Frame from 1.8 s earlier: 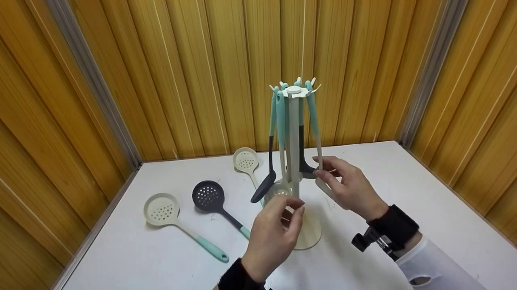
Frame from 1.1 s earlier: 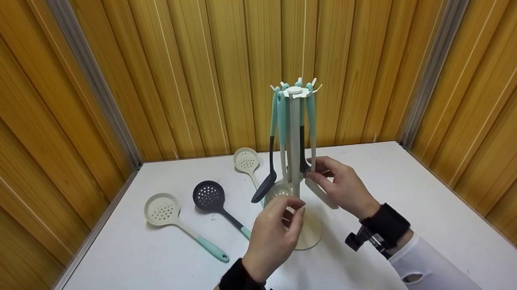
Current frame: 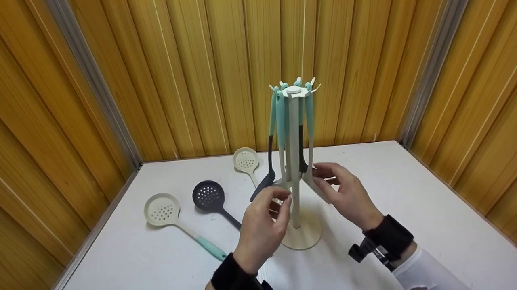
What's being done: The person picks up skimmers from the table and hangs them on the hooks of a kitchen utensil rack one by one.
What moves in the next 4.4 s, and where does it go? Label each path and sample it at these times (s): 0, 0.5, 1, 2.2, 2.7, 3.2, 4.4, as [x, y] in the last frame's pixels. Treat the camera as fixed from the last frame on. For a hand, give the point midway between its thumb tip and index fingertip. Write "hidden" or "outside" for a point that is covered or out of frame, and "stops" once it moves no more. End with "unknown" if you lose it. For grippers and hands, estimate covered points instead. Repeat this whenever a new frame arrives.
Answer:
cream skimmer with teal handle: [183, 228] [183, 228] [183, 228] [183, 228] [184, 228] [184, 216] [228, 208]
left hand: [294, 201] [292, 201] [273, 205] [201, 240] [196, 237] [195, 220] [231, 203]
right hand: [318, 176] [345, 187] [352, 188] stops

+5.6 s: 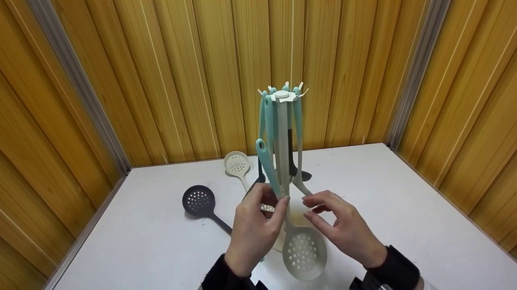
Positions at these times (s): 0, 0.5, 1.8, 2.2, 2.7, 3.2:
cream skimmer with teal handle: hidden [291, 215] [333, 154] [329, 154] [326, 155] [321, 160]

